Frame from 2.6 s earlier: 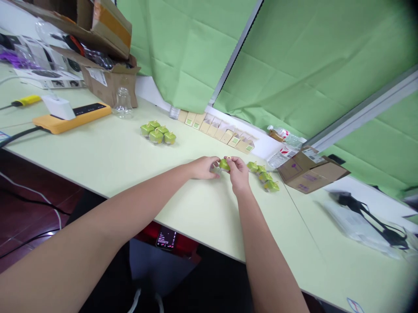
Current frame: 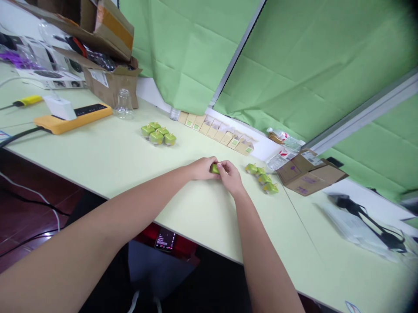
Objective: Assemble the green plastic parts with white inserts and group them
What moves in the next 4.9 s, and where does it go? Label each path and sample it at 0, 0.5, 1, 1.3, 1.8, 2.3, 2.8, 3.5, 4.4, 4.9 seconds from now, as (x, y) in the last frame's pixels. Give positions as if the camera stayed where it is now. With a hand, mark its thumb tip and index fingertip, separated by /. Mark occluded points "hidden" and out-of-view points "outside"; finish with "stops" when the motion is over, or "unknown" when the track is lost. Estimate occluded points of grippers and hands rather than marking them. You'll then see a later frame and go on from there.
green plastic part: (215, 169) (215, 167) (215, 168) (215, 167) (215, 167) (220, 166) (217, 167) (215, 168) (167, 150) (163, 143)
right hand: (218, 165)/(218, 167) (218, 167)/(219, 168) (219, 165)/(219, 168) (220, 165)/(219, 167) (219, 165)/(219, 167) (226, 161)/(225, 162) (222, 162)/(221, 162) (219, 165)/(219, 167) (172, 143)/(169, 146) (168, 138)/(163, 141)

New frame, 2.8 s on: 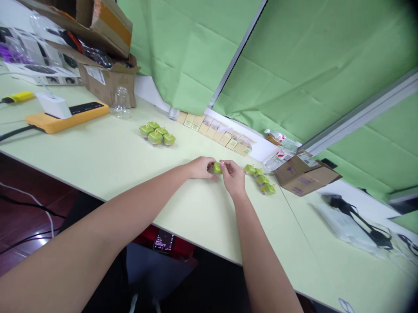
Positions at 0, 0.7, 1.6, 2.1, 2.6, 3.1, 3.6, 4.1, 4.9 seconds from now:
green plastic part: (217, 168) (214, 169) (166, 150) (163, 143) stops
green plastic part: (268, 189) (268, 189) (268, 189) (268, 189) (268, 189) (273, 189) (225, 172) (218, 173) (231, 171)
right hand: (222, 164)/(221, 163) (218, 166)/(219, 168) (171, 144)/(169, 147) (167, 138)/(163, 141) (211, 142)/(208, 137) (264, 186)/(266, 182) (225, 172)/(227, 164) (223, 168)/(222, 171) (229, 170)/(230, 170)

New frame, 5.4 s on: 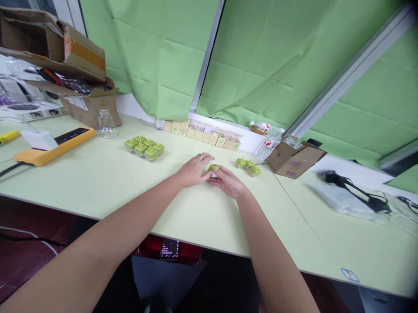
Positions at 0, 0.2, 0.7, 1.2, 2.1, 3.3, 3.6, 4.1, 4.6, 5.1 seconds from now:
green plastic part: (214, 169) (211, 172) (210, 173) (209, 172) (209, 172) (209, 171) (207, 169) stops
left hand: (210, 171)/(215, 160) (211, 177)/(220, 169) (212, 178)/(221, 173) (215, 179)/(222, 173) (216, 179)/(222, 172) (217, 180)/(219, 170) (213, 178)/(214, 168) (215, 175)/(212, 169) (212, 180)/(212, 169) (209, 179)/(211, 169)
right hand: (213, 170)/(212, 168) (212, 172)/(210, 170) (210, 173)/(211, 176) (210, 175)/(210, 177) (211, 176)/(209, 177) (214, 173)/(214, 176) (218, 170)/(216, 173) (214, 168)/(218, 173) (214, 170)/(216, 172) (212, 171)/(213, 173)

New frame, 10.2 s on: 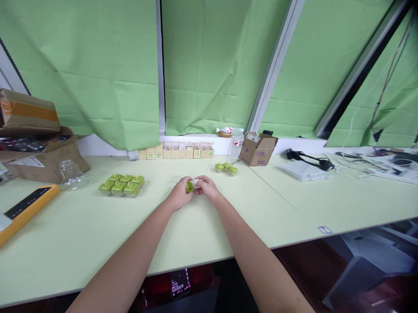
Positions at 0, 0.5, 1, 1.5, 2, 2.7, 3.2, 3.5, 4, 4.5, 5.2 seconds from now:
white plastic insert: (196, 183) (196, 183) (193, 181) (191, 184) (191, 185) (193, 182) (189, 184) stops
left hand: (191, 192)/(194, 181) (191, 192)/(195, 182) (192, 189)/(195, 181) (189, 191)/(194, 181) (190, 192)/(193, 177) (191, 181)/(194, 180) (187, 183)/(191, 180) stops
right hand: (196, 185)/(196, 181) (196, 185)/(196, 181) (190, 184)/(194, 180) (189, 188)/(191, 183) (189, 189)/(187, 185) (190, 186)/(192, 181) (186, 188)/(187, 182) stops

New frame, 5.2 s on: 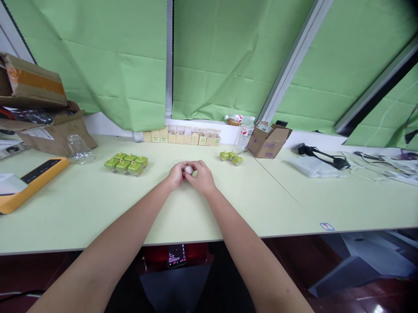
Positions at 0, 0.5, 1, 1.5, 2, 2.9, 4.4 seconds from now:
green plastic part: (185, 174) (186, 173) (186, 172) (186, 172) (186, 172) (191, 164) (196, 175)
left hand: (186, 168)/(193, 164) (186, 167)/(195, 163) (187, 166)/(193, 163) (187, 167)/(193, 164) (187, 169)/(194, 165) (191, 160)/(192, 161) (196, 165)/(195, 169)
right hand: (187, 173)/(187, 166) (187, 171)/(189, 167) (188, 170)/(190, 166) (187, 171)/(189, 166) (187, 171)/(186, 166) (196, 162)/(198, 161) (194, 168)/(194, 167)

